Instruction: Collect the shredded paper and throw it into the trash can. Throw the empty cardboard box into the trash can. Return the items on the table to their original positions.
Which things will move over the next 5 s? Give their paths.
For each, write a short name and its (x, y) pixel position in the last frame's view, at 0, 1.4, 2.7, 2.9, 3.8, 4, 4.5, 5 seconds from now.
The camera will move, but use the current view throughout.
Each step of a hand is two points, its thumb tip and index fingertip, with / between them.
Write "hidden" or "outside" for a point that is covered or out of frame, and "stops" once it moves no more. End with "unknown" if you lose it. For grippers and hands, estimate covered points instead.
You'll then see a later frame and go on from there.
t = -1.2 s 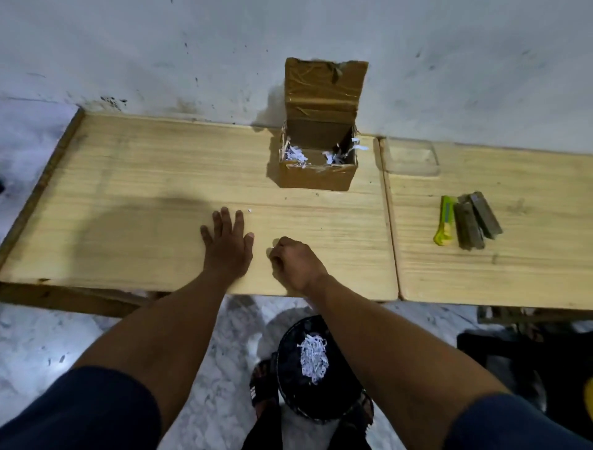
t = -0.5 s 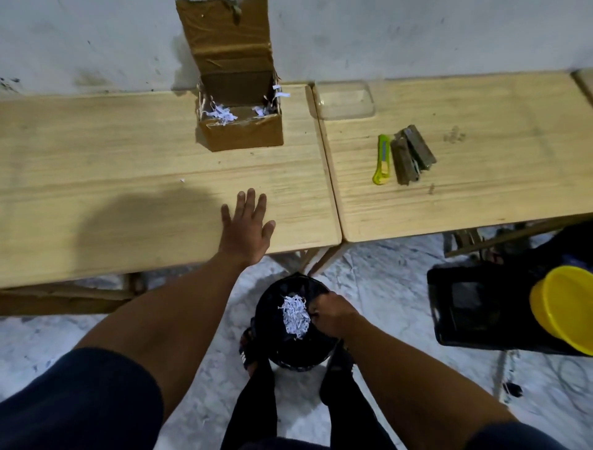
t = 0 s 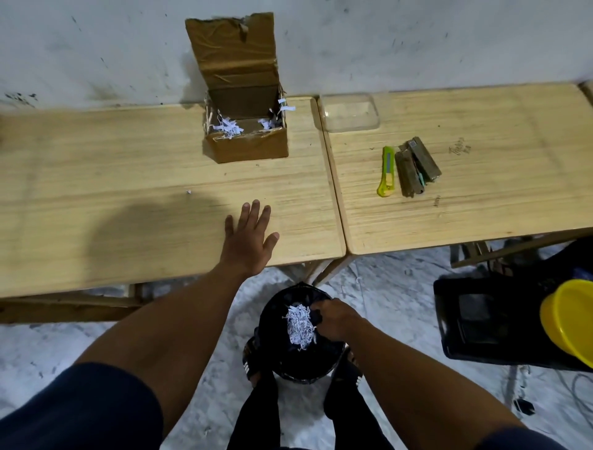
brown cardboard box: (246, 121) (250, 132) (330, 241) (331, 287) (301, 330) (301, 330) (301, 330) hidden
left hand: (275, 233)/(267, 206) (209, 84)/(207, 86) (305, 211)/(293, 209) (313, 276)/(298, 266) (293, 319)/(266, 305) (307, 318)/(286, 296) (350, 202)/(341, 197) (313, 147)/(292, 133)
right hand: (320, 324)/(312, 304) (271, 90)/(273, 85) (349, 222)/(383, 223) (356, 288)/(382, 281) (333, 318)/(355, 305) (339, 306)/(348, 294) (400, 195)/(415, 168) (392, 165)/(418, 128)

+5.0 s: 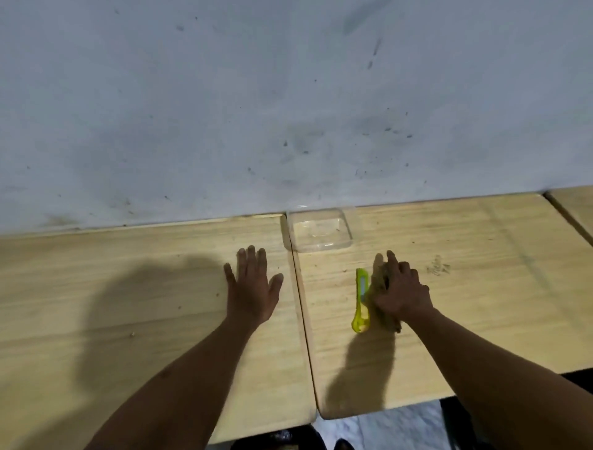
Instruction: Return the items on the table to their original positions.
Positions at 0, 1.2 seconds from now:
grey metal stapler: (389, 295) (363, 219)
left hand: (278, 275)/(258, 256) (281, 213)/(273, 210)
right hand: (366, 293)/(391, 251) (350, 223)/(353, 200)

